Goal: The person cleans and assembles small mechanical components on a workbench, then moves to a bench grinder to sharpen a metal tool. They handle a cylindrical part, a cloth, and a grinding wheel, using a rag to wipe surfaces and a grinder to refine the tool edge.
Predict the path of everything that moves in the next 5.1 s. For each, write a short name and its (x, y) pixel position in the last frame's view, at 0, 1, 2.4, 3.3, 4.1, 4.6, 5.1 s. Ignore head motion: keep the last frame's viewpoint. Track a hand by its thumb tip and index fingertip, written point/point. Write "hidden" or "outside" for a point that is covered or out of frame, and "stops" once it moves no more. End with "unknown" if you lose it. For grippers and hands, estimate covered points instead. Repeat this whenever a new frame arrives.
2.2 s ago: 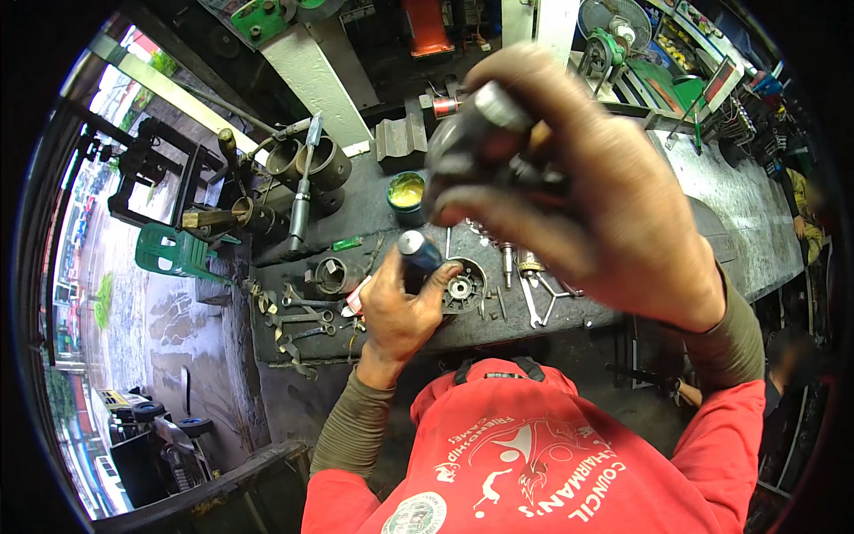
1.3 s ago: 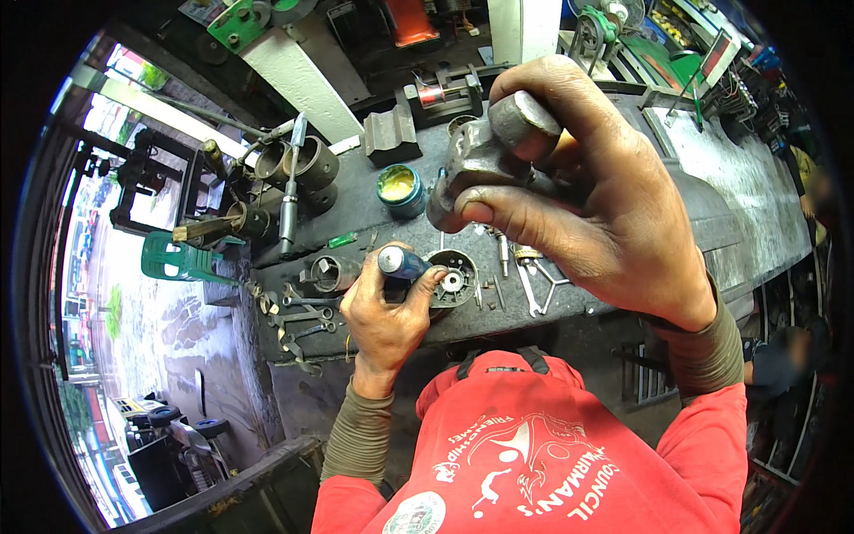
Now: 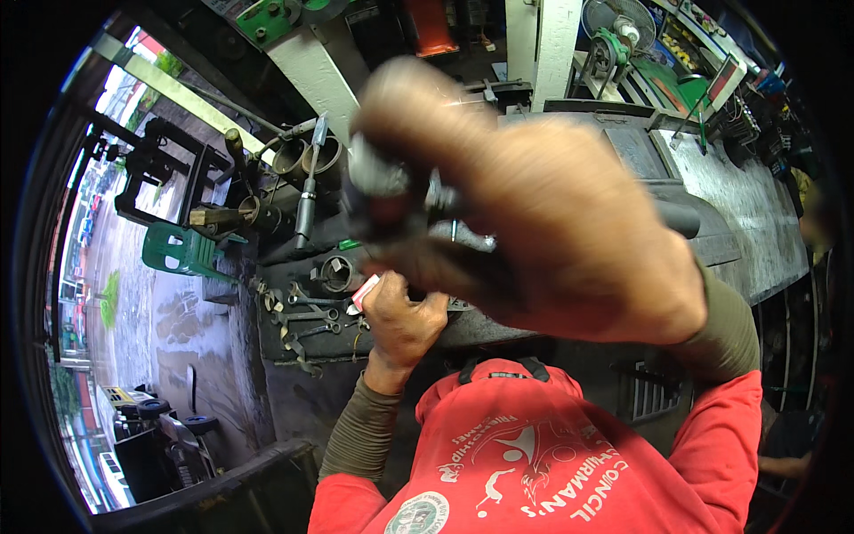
ball-peen hammer: (390, 198) (598, 235) (577, 247) stops
thick blue-handled screwdriver: hidden (565, 278) (479, 239) stops
motor armature with copper commutator: (543, 247) (543, 247) (549, 240) (428, 262) hidden hidden hidden
left hand: (451, 275)/(431, 262) (571, 298)/(554, 261) (433, 349)/(437, 314) (425, 233)/(423, 209) (417, 229)/(425, 215) (398, 226)/(410, 213) (394, 224)/(406, 217)
right hand: (358, 250)/(353, 152) (600, 242)/(615, 195) (593, 264)/(613, 228) (476, 293)/(472, 236) (465, 286)/(455, 254) (456, 295)/(437, 259) (451, 284)/(443, 263)

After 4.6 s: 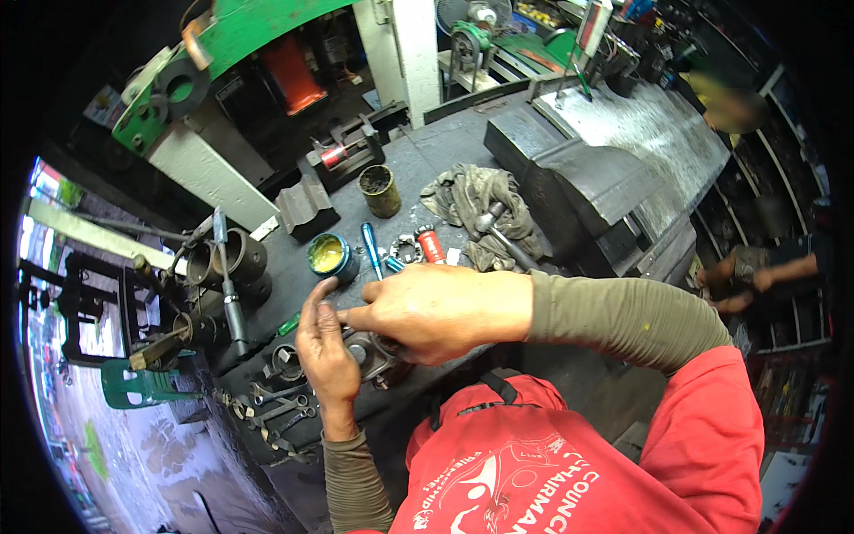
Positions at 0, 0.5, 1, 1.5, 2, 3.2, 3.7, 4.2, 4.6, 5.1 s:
motor armature with copper commutator: hidden hidden hidden (385, 270) (518, 285) (461, 269) (463, 278) stops
dirty grey-green rag: (480, 210) (480, 210) (480, 210) (480, 210) (480, 210) (488, 152) (542, 108) (589, 149) (557, 112) (604, 160)
left hand: (325, 301)/(331, 282) (320, 300)/(329, 287) (317, 302)/(321, 284) (326, 303)/(325, 286) (488, 295)/(510, 296) (512, 277)/(470, 251) (535, 210)/(504, 204) (645, 199)/(652, 192) (618, 130)/(608, 102) (663, 203)/(659, 211)
right hand: (406, 345)/(373, 319) (397, 338)/(381, 321) (395, 337)/(382, 317) (407, 285)/(409, 234) (513, 305)/(539, 285) (543, 87)/(531, 88) outside (607, 150)/(609, 123) (591, 183)/(581, 140) (671, 144)/(669, 124)

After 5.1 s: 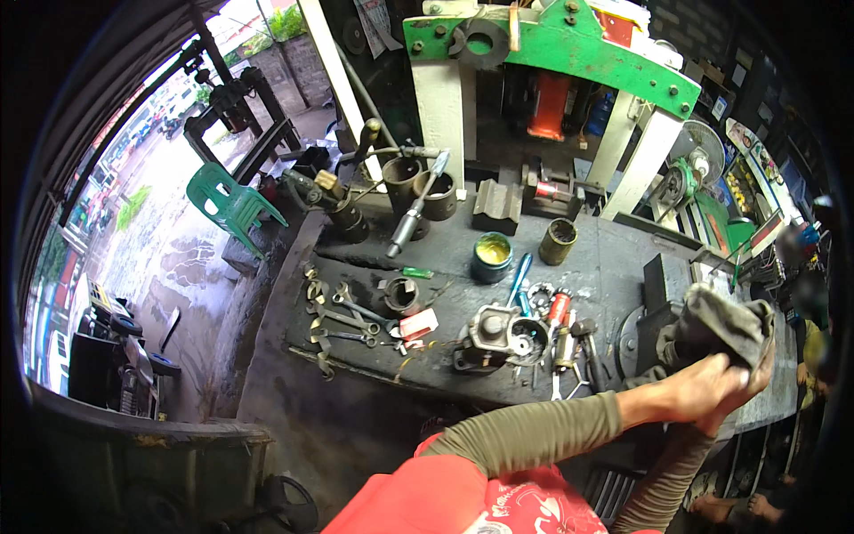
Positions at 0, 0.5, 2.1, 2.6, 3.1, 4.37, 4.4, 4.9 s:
dirty grey-green rag: (717, 330) (669, 487) outside outside outside hidden hidden hidden
hollow cylindrical motor casing with brush leads: (403, 294) (411, 299) hidden outside outside hidden hidden hidden
left hand: (732, 379)/(725, 387) (425, 320)/(396, 282) outside outside outside unknown
right hand: (761, 350)/(768, 337) (682, 518)/(694, 513) outside outside outside unknown

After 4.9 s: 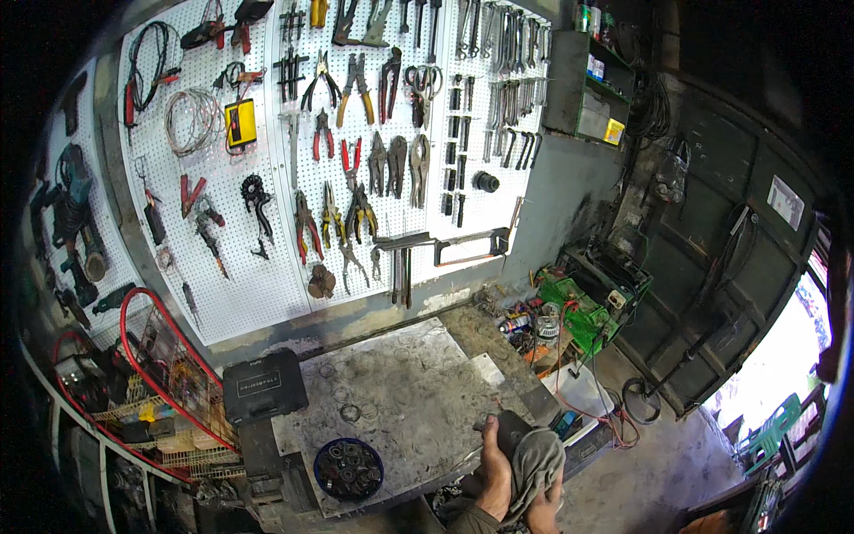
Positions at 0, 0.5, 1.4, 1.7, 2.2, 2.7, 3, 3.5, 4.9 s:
dirty grey-green rag: (534, 470) (618, 503) outside hidden (763, 503) hidden hidden hidden hidden
hollow cylindrical motor casing with brush leads: (514, 437) (628, 461) (749, 495) (759, 476) (767, 491) hidden hidden hidden hidden
left hand: (491, 418)/(501, 417) (615, 444)/(615, 436) (740, 511)/(737, 498) (748, 498)/(750, 478) (753, 506)/(759, 498) unknown
right hand: (535, 477)/(556, 456) (653, 477)/(626, 466) unknown

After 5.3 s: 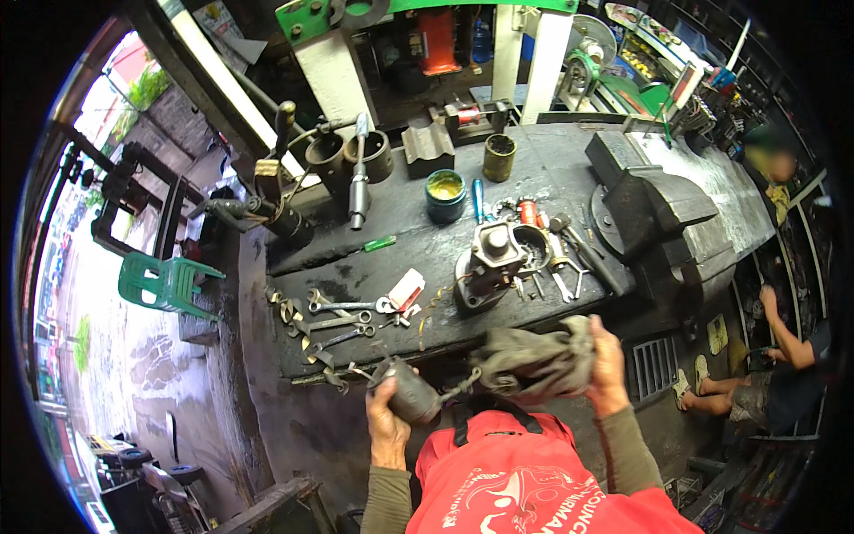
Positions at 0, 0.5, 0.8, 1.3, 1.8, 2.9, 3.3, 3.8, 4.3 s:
motor armature with copper commutator: (554, 247) (554, 247) (554, 247) (554, 247) (543, 246) (622, 368) (605, 374) (623, 372) (628, 352)
dirty grey-green rag: (536, 363) (616, 379) (588, 351) (619, 329) (651, 353) (596, 391) (602, 398) (625, 394) (594, 374)
hollow cylindrical motor casing with brush leads: (406, 391) (433, 320) (431, 309) stops
left hand: (390, 378)/(398, 362) (442, 354)/(442, 303) (425, 344)/(433, 290) (560, 321)/(549, 311) (553, 244)/(544, 257) (460, 329)/(503, 334) (456, 307)/(481, 297) (450, 287)/(489, 278) (506, 348)/(531, 339)
right hand: (596, 316)/(573, 322) (668, 348)/(648, 341) (638, 326)/(611, 319) (615, 336)/(615, 309) (637, 344)/(635, 327) (592, 387)/(606, 374) (577, 415)/(600, 389) (602, 409)/(617, 381) (612, 382)/(616, 348)

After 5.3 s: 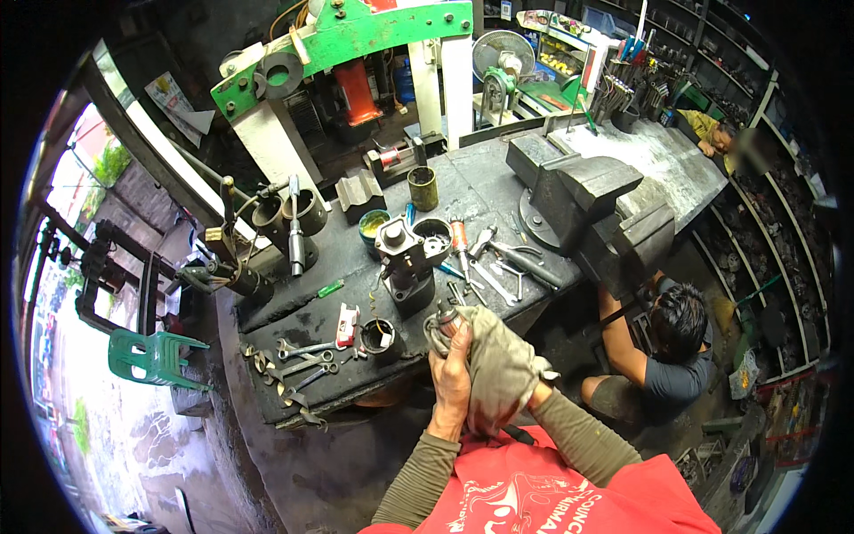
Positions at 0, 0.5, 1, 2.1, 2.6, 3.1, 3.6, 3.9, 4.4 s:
motor armature with copper commutator: (452, 334) (479, 294) (497, 266) (586, 239) (612, 212) (572, 297) (528, 321) (504, 338) (472, 355)
dirty grey-green rag: (494, 367) (513, 343) (507, 335) (541, 265) (546, 237) (531, 249) stops
left hand: (461, 333)/(468, 321) (468, 292)/(472, 285) (478, 292)/(467, 282) (561, 251)/(565, 242) (541, 172)/(538, 185) (547, 314)/(597, 267) (533, 350)/(535, 310) (520, 365)/(519, 324) (498, 375)/(495, 331)
right hand: (469, 370)/(461, 339) (513, 358)/(498, 328) (511, 352)/(496, 323) (579, 292)/(605, 263) (625, 229)/(600, 226) (555, 278)/(539, 301) (543, 345)/(541, 315) (521, 362)/(512, 334) (502, 372)/(491, 328)

